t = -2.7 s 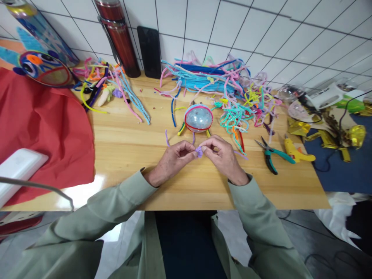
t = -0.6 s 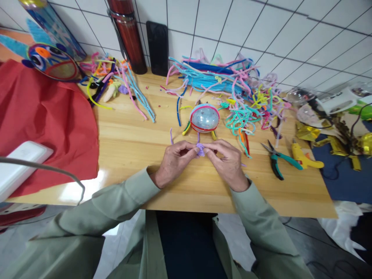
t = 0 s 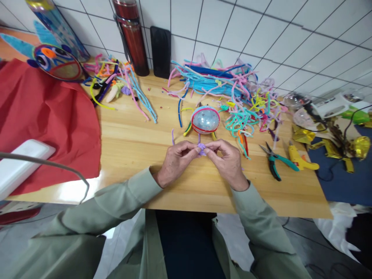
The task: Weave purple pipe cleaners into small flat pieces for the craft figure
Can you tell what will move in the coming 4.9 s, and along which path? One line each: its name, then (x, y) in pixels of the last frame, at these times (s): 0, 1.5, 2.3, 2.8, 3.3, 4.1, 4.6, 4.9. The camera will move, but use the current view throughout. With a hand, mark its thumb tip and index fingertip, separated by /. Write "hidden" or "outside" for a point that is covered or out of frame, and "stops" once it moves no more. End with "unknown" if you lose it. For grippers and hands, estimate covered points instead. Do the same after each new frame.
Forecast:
left hand: (203, 150)/(201, 151) (200, 145)/(200, 145) (199, 147)/(200, 140) (199, 147)/(201, 142) (197, 142)/(198, 138) (196, 142)/(196, 137) (198, 144)/(200, 139) (199, 145)/(200, 141)
right hand: (205, 148)/(203, 149) (204, 147)/(197, 140) (203, 148)/(197, 141) (202, 149)/(200, 145) (201, 149)/(198, 144) (201, 151)/(198, 145) stops

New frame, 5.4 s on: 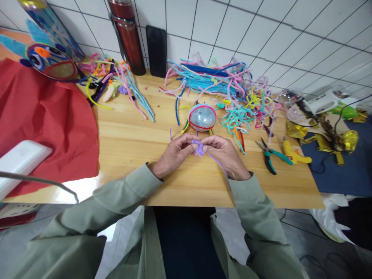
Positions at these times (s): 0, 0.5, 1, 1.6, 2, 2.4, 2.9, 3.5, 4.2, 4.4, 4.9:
left hand: (200, 146)/(199, 142) (199, 147)/(201, 143) (202, 149)/(202, 148) (202, 153)/(204, 151) (199, 151)/(204, 145) (199, 151)/(205, 146) (199, 151)/(204, 146) (198, 151)/(203, 145) (198, 151)/(204, 146) (198, 152)/(205, 146) (199, 154)/(207, 149)
right hand: (200, 147)/(200, 145) (200, 148)/(200, 145) (201, 149)/(203, 145) (202, 149)/(202, 145) (208, 144)/(207, 146) (209, 143)/(207, 145) stops

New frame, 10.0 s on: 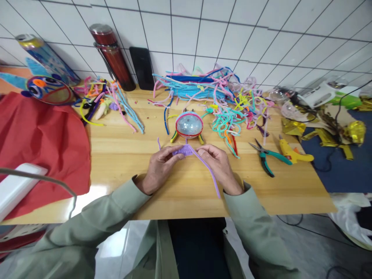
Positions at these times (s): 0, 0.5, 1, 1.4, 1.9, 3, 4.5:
purple woven pipe cleaner piece: (185, 150) (187, 156) (178, 166) (169, 158) (183, 176) (184, 174) (189, 157)
left hand: (184, 155)/(184, 147) (189, 159)/(191, 148) (183, 157)/(182, 164) (168, 146)/(171, 156) (186, 170)/(189, 175) (186, 169)/(190, 170) (187, 158)/(187, 154)
right hand: (199, 151)/(196, 153) (198, 155)/(198, 155) (195, 163)/(193, 165) (182, 148)/(179, 150) (197, 166)/(189, 166) (198, 167)/(192, 167) (208, 157)/(204, 157)

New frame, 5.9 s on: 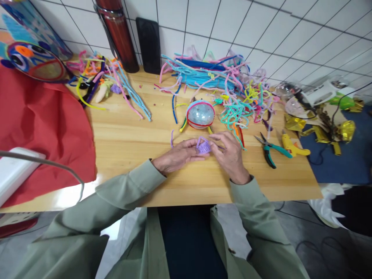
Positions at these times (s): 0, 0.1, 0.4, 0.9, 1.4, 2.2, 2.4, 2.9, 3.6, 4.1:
left hand: (205, 151)/(207, 145) (204, 150)/(206, 142) (203, 147)/(206, 138) (204, 148)/(208, 141) (207, 149)/(212, 143) (209, 149)/(213, 145) (208, 150)/(211, 145) (206, 149)/(208, 150) (209, 152)/(213, 151) (205, 152)/(209, 145)
right hand: (212, 141)/(208, 138) (220, 141)/(220, 137) (215, 148)/(213, 149) (214, 145)/(214, 147) (214, 144)/(215, 145) (213, 145)/(209, 141) (211, 146)/(209, 141) (209, 148)/(207, 143) stops

